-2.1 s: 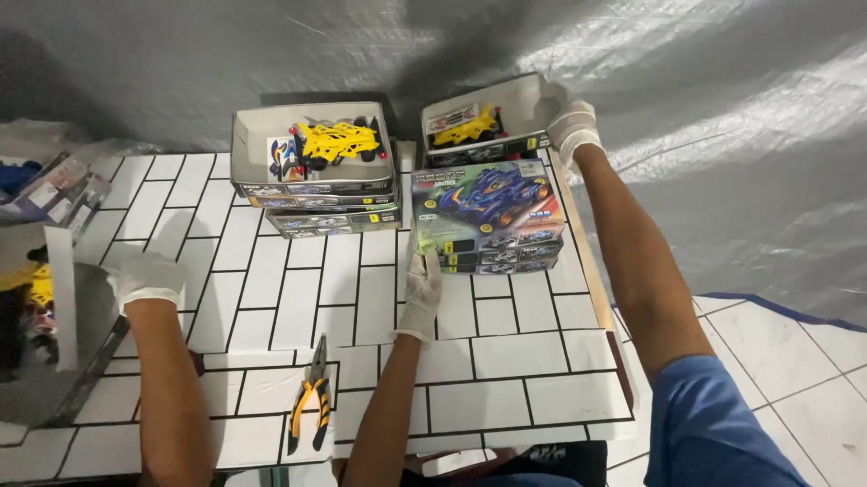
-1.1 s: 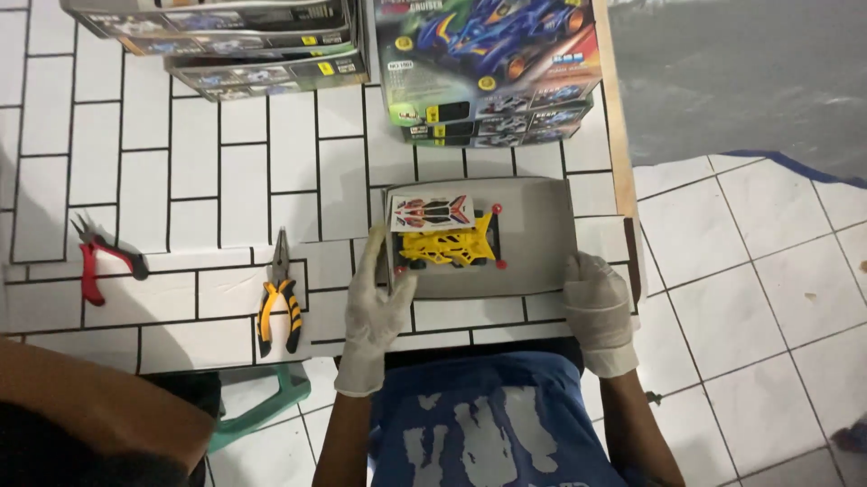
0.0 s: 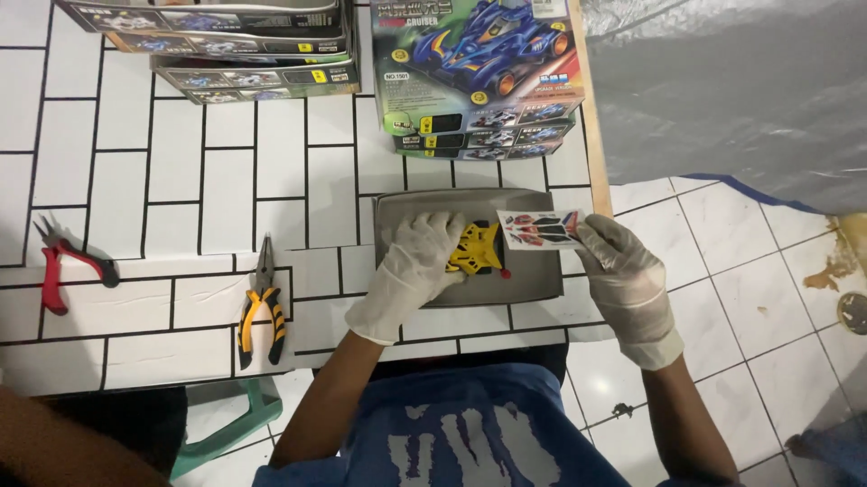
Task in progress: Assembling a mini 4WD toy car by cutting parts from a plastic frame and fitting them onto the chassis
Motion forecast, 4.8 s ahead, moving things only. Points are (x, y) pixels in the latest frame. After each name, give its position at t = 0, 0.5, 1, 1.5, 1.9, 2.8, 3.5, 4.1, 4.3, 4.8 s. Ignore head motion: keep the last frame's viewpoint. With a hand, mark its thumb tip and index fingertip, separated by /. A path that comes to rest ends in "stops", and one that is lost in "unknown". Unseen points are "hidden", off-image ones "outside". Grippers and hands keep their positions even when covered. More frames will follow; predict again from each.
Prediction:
yellow car body shell: (467, 249) (426, 243) (465, 244) (449, 237) (450, 237) (487, 238) (492, 253) (457, 234) (445, 256) (484, 232)
black toy car chassis: (470, 257) (439, 246) (471, 246) (449, 225) (444, 228) (457, 237) (454, 250) (427, 238) (431, 250) (418, 268)
sticker sheet: (540, 230) (517, 241) (494, 251) (472, 261) (483, 269) stops
small red roller: (505, 273) (485, 263) hidden hidden hidden (497, 288) stops
small red roller: hidden (464, 191) (494, 197) (463, 195) (463, 195) (482, 209) (484, 232) hidden hidden hidden
small red roller: hidden hidden hidden hidden hidden hidden hidden (447, 209) (459, 195) (439, 202)
left hand: (460, 279)/(461, 222) (441, 281)/(417, 206) (465, 275)/(450, 210) (463, 259)/(434, 209) (458, 256)/(440, 195) (488, 242)/(475, 181) (479, 268)/(482, 216) (443, 207)/(454, 203) (484, 210)/(473, 172) (436, 233)/(440, 210)
right hand: (574, 243)/(576, 229) (488, 264)/(480, 242) (498, 257)/(495, 247) (503, 240)/(510, 235) (475, 246)/(477, 226) (491, 203)/(486, 214) (474, 240)/(478, 236) (486, 244)/(487, 237) (463, 231)/(467, 220) (507, 224)/(529, 224)

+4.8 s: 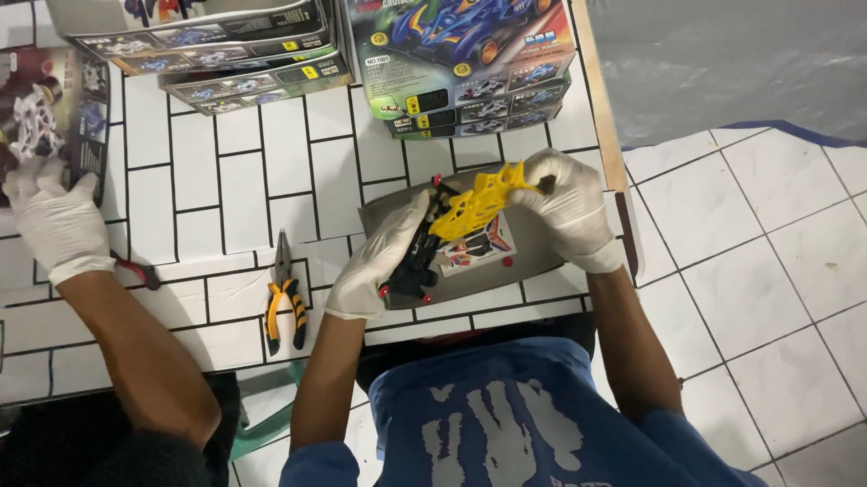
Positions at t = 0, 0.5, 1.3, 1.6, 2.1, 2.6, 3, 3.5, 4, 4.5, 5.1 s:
yellow car body shell: (478, 203) (465, 239) (455, 274) (453, 264) (452, 266) (458, 276) (460, 274) (429, 301) (445, 246) (503, 233) (469, 242)
small red roller: (438, 179) (436, 185) (436, 181) (436, 181) (436, 181) (436, 181) (436, 181) (436, 181) (436, 181) (440, 187) (396, 184)
left hand: (431, 209)/(438, 187) (449, 206)/(429, 190) (488, 258)/(484, 246) (480, 266)/(479, 254) (480, 262)/(478, 246) (495, 283)/(491, 266) (501, 281)/(495, 258) (478, 309)/(481, 301) (463, 237)/(470, 219) (442, 247)/(417, 203) (426, 226)/(416, 216)
right hand: (499, 192)/(523, 190) (491, 235)/(517, 231) (480, 269)/(513, 271) (486, 260)/(494, 244) (489, 263)/(491, 254) (505, 282)/(512, 287) (493, 265)/(509, 255) (511, 351)/(506, 351) (509, 264)/(487, 221) (505, 218)/(519, 186) (476, 231)/(476, 204)

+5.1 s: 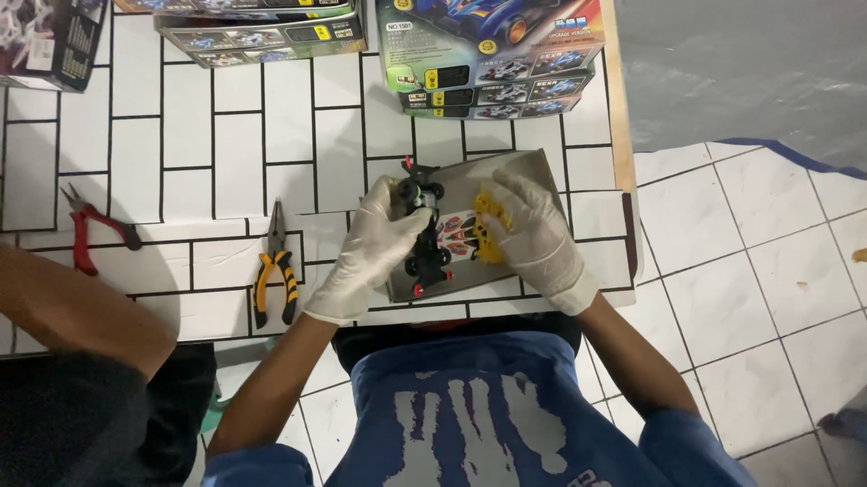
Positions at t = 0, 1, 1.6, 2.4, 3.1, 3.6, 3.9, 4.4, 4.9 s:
yellow car body shell: (490, 227) (499, 211) stops
black toy car chassis: (425, 230) (435, 255) (421, 259) (411, 253) (404, 216) (410, 219) (412, 222) (409, 216) (405, 213)
small red roller: (409, 162) (467, 213) (457, 213) (446, 209) (457, 200) stops
left hand: (436, 209)/(427, 198) (459, 252)/(455, 193) (446, 241)/(437, 197) (433, 230)/(416, 197) (397, 184)/(413, 164) (407, 192)/(415, 177) (415, 196)/(419, 168) (402, 174)/(412, 175) (393, 165)/(390, 155)
right hand: (486, 219)/(489, 191) (464, 209)/(466, 227) (457, 210)/(465, 213) (446, 224)/(451, 194) (432, 243)/(443, 250) (435, 249)/(450, 265) (439, 264)/(442, 280) (433, 269)/(448, 265) (418, 273)/(432, 250)

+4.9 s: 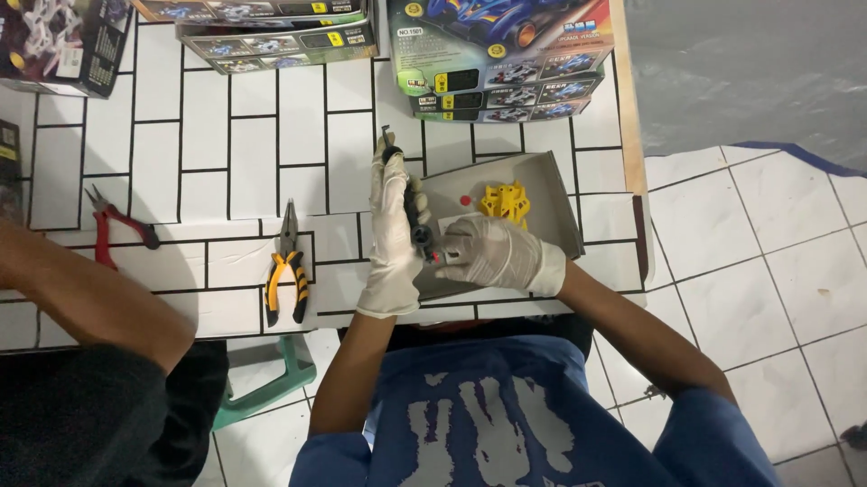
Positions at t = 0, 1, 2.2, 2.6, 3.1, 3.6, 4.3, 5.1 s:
black toy car chassis: (413, 212) (423, 205) (418, 206) (394, 216) (406, 216) (417, 209) (434, 204) (442, 199)
left hand: (401, 165)/(398, 155) (436, 171)/(398, 142) (418, 166)/(393, 142) (361, 174)/(382, 167) (337, 190)/(376, 187) (377, 171)/(385, 171) (410, 184)/(425, 177) (425, 185)/(427, 191)
right hand: (425, 271)/(439, 249) (452, 265)/(457, 271) (457, 264)/(455, 254) (463, 237)/(455, 218) (439, 238)/(445, 216) (439, 246)/(441, 232) (457, 253)/(450, 240) (481, 246)/(470, 236)

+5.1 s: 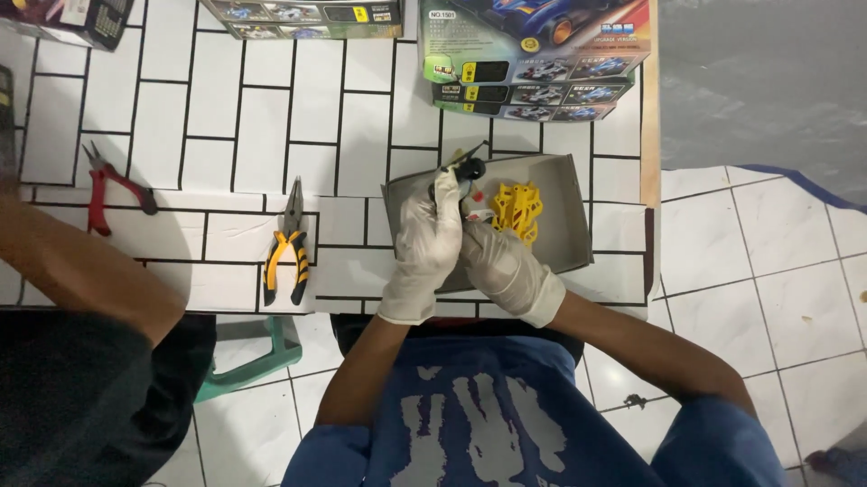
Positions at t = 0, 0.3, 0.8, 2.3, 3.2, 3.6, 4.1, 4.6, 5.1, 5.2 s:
black toy car chassis: (458, 193) (437, 205) (428, 205) (441, 204) (411, 216) (433, 223) (446, 223) (456, 225) (447, 232) (430, 235)
left hand: (449, 178)/(450, 184) (416, 156)/(435, 148) (376, 202)/(387, 176) (419, 208)/(434, 189) (387, 216)/(399, 203) (419, 195)/(433, 182) (425, 195)/(441, 196) (438, 201)/(457, 195) (422, 210)/(434, 206) (407, 197)/(419, 193)
right hand: (489, 245)/(478, 234) (458, 261)/(458, 249) (462, 242)/(463, 235) (442, 241)/(445, 241) (457, 253)/(457, 241) (446, 241)/(442, 239) (432, 249)/(438, 244) (441, 247)/(450, 247) (448, 262)/(449, 255) (470, 272)/(462, 264)

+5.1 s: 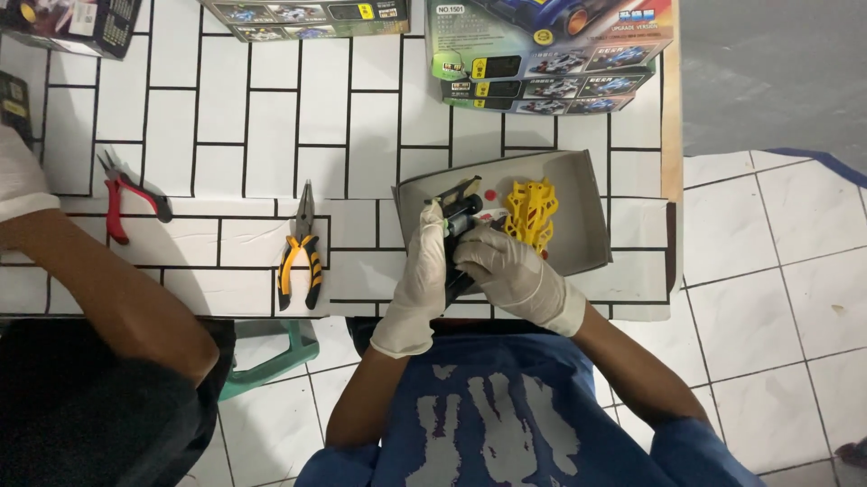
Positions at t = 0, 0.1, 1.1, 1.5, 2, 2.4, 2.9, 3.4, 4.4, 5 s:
black toy car chassis: (458, 233) (440, 236) (447, 230) (418, 250) (463, 221) (496, 222) (489, 225) (496, 221) (485, 217) (481, 217)
sticker sheet: (492, 219) (492, 219) (484, 236) (481, 243) (478, 244) (475, 245) hidden hidden hidden hidden
left hand: (432, 210)/(443, 205) (415, 199)/(428, 193) (457, 221)/(470, 207) (476, 269)/(458, 232) (509, 270)/(470, 210) (472, 286)/(454, 231) (492, 258)/(486, 235) (459, 258)/(456, 250) (474, 259)/(465, 241) (456, 254)/(455, 236)
right hand: (460, 264)/(460, 257) (483, 272)/(473, 264) (471, 230)/(472, 228) (566, 192)/(559, 191) (488, 240)/(485, 224) (514, 231)/(518, 219) (493, 251)/(519, 242) (471, 267)/(476, 257) (477, 252)/(480, 254) (461, 268)/(485, 225)

